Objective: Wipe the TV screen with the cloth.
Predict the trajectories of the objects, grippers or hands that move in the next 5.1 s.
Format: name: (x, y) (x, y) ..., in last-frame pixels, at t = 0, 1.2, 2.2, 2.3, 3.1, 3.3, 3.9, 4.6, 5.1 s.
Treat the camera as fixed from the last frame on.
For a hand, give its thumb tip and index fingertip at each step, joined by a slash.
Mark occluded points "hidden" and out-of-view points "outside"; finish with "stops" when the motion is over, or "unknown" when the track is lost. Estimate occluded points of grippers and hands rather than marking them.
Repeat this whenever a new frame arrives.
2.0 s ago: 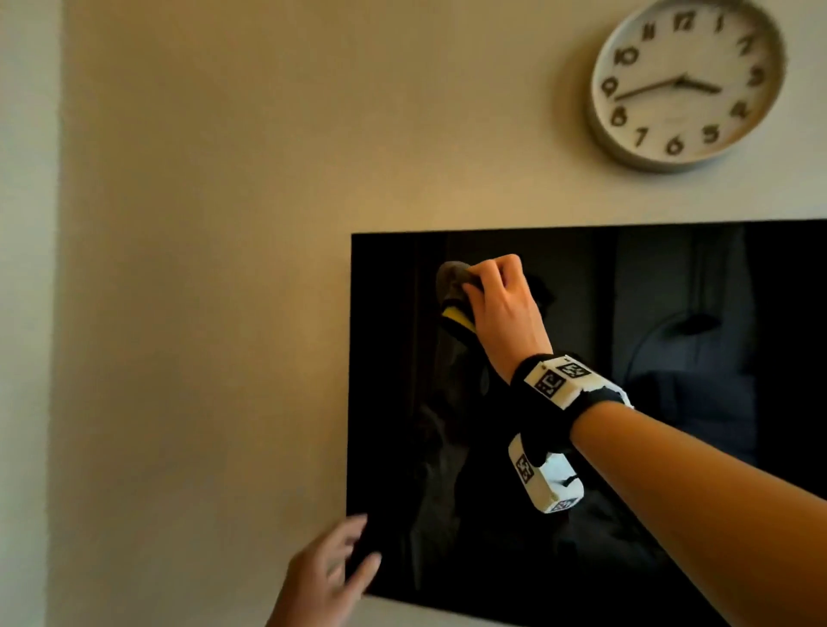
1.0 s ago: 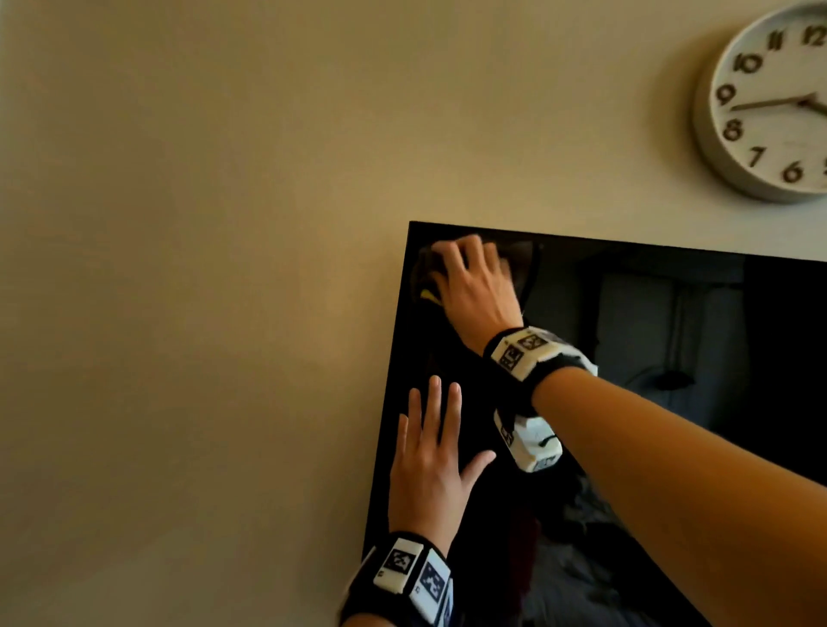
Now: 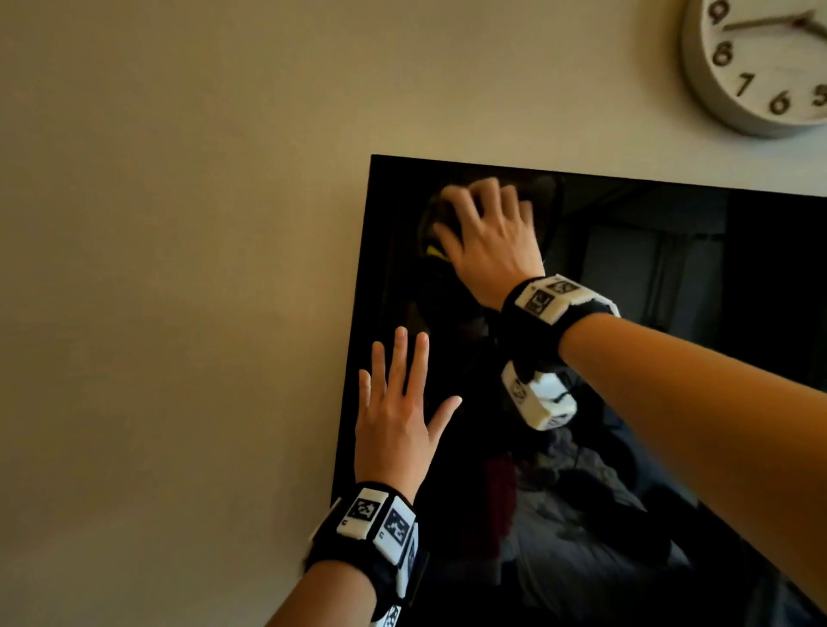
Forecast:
gray and yellow cleaning cloth: (485, 220) (605, 237) (752, 232) (718, 254) outside outside outside outside outside
left hand: (456, 397)/(419, 343) (555, 369)/(501, 305) (614, 355)/(548, 292) (668, 352)/(601, 284) (695, 371)/(632, 307) (691, 373)/(629, 308) outside outside/(826, 325) outside
right hand: (447, 215)/(461, 186) (562, 240)/(577, 209) (697, 215)/(721, 193) (669, 255)/(687, 223) (797, 247)/(816, 221) outside outside outside outside

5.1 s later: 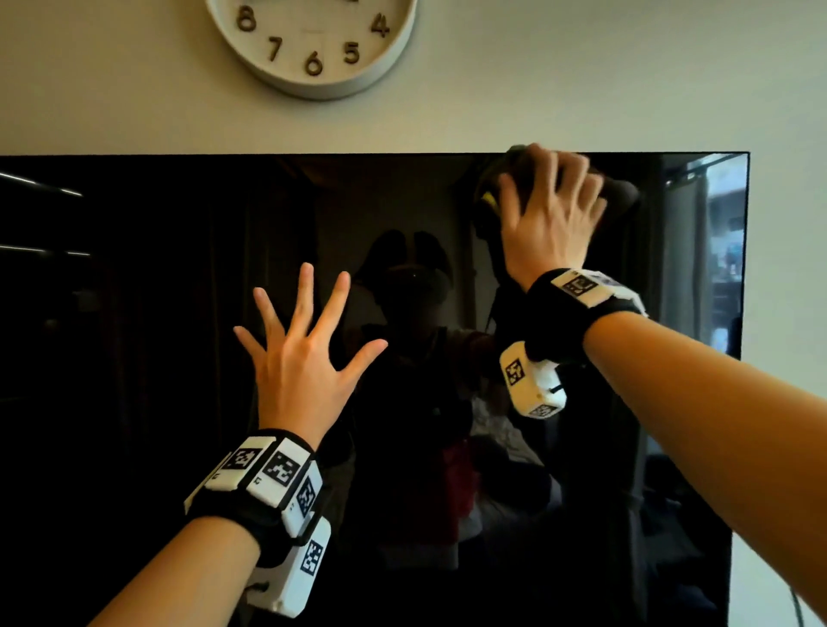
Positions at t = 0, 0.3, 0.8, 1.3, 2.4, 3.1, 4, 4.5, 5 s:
gray and yellow cleaning cloth: (550, 194) (595, 189) (619, 204) (678, 205) (723, 293) (692, 366) (606, 343) (592, 350) (437, 356)
left hand: (384, 339)/(345, 278) (482, 346)/(440, 273) (505, 345)/(458, 272) (505, 347)/(459, 274) (598, 428)/(563, 339) (597, 429)/(563, 339) (482, 467)/(441, 362) (463, 467)/(429, 363) (339, 483)/(287, 378)
right hand: (499, 182)/(524, 159) (537, 173)/(567, 152) (573, 199)/(596, 172) (644, 185)/(670, 166) (690, 279)/(705, 261) (662, 350)/(685, 331) (572, 323)/(597, 308) (555, 335)/(578, 316) (401, 348)/(427, 324)

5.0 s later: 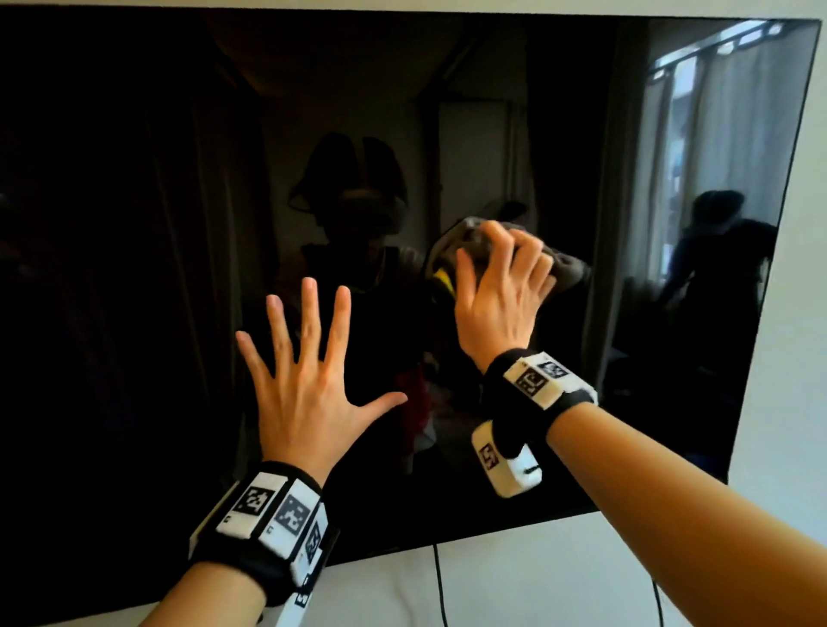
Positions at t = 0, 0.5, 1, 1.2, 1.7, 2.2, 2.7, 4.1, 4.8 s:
gray and yellow cleaning cloth: (499, 261) (515, 244) (461, 249) (391, 277) (364, 263) (258, 294) (194, 279) outside outside
left hand: (404, 396)/(337, 296) (405, 395)/(340, 298) (302, 398)/(248, 305) (260, 409)/(200, 307) (257, 414)/(197, 310) (152, 438)/(75, 328) (100, 453)/(26, 351) (29, 516)/outside (48, 579)/outside
right hand: (460, 255)/(484, 228) (479, 228)/(508, 209) (423, 241)/(449, 216) (352, 271)/(380, 243) (319, 254)/(355, 231) (216, 298)/(241, 265) (148, 263)/(195, 242) outside outside

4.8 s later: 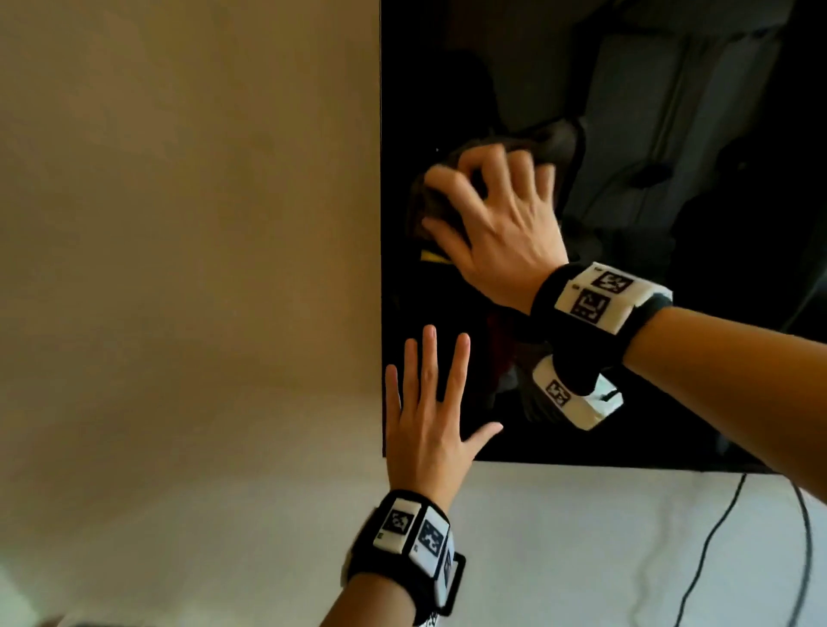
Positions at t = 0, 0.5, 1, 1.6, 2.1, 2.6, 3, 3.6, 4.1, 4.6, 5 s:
gray and yellow cleaning cloth: (491, 191) (499, 208) (562, 272) (643, 297) (785, 279) (769, 312) outside outside outside outside outside
left hand: (500, 428)/(457, 339) (497, 425)/(456, 345) (519, 413)/(461, 340) (535, 398)/(477, 337) (637, 404)/(577, 322) (635, 400)/(577, 322) (738, 412)/(656, 321) (755, 386)/(697, 316) (748, 386)/(692, 319) outside outside
right hand: (431, 213)/(441, 170) (440, 237)/(447, 198) (510, 287)/(523, 251) (590, 301)/(610, 269) (721, 272)/(757, 249) (716, 310)/(747, 285) (810, 283)/outside outside outside outside outside

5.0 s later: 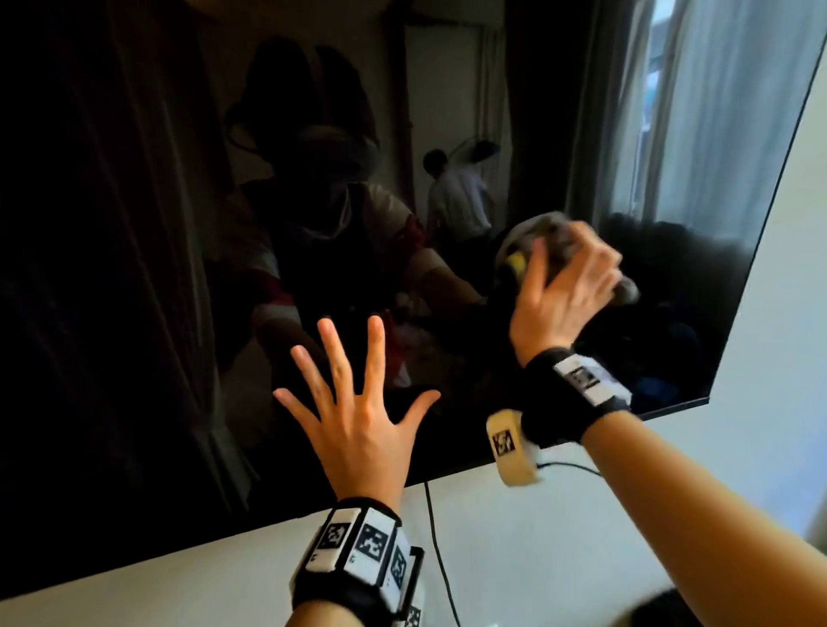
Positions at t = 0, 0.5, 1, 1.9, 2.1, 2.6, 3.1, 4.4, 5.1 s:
gray and yellow cleaning cloth: (560, 261) (583, 274) (655, 263) (724, 284) (698, 318) (702, 359) (668, 387) (506, 406) (480, 400)
left hand: (434, 396)/(372, 325) (437, 394)/(369, 331) (544, 378)/(500, 309) (589, 372)/(556, 309) (599, 383)/(583, 321) (610, 397)/(606, 335) (606, 403)/(609, 340) (399, 445)/(359, 396) (312, 474)/(249, 424)
right hand: (533, 245)/(559, 227) (553, 265)/(581, 246) (621, 259)/(644, 239) (710, 269)/(724, 257) (668, 314)/(685, 298) (692, 351)/(707, 341) (664, 375)/(675, 365) (491, 396)/(513, 381) (474, 389)/(497, 379)

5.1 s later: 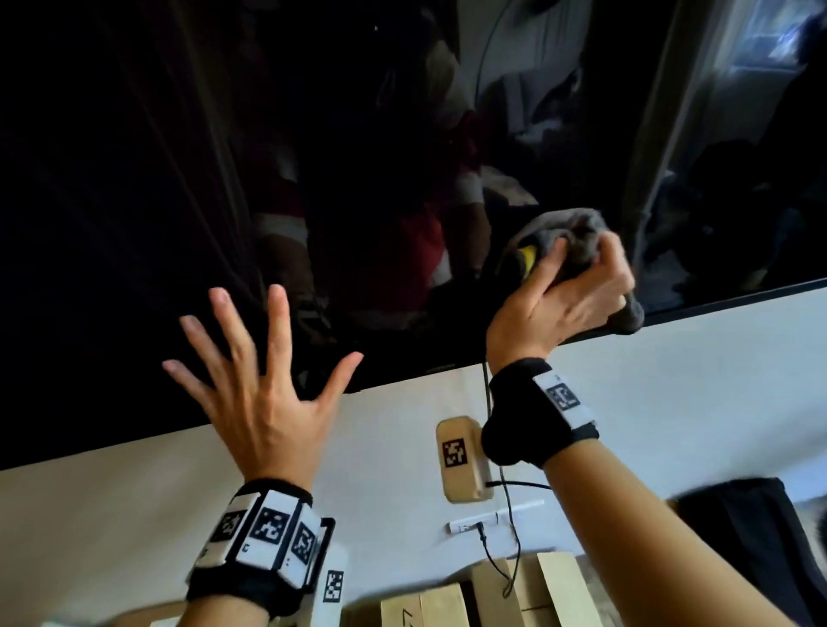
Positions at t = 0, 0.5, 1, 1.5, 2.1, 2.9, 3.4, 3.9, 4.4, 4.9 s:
gray and yellow cleaning cloth: (567, 261) (428, 298) (307, 319) (174, 372) (48, 417) (35, 442) (180, 406) (346, 369) (507, 341) (713, 289)
left hand: (359, 348)/(281, 287) (309, 368)/(238, 304) (142, 390)/(20, 329) (107, 407)/(10, 346) outside outside (43, 459)/outside (210, 422)/(174, 414) (346, 388)/(313, 375) (546, 343)/(503, 334)
right hand: (562, 245)/(593, 233) (398, 289)/(428, 269) (283, 309)/(314, 292) (147, 363)/(173, 341) (21, 419)/(32, 394) (15, 455)/outside (155, 420)/(141, 400) (315, 389)/(303, 367) (467, 354)/(463, 333) (672, 305)/(665, 284)

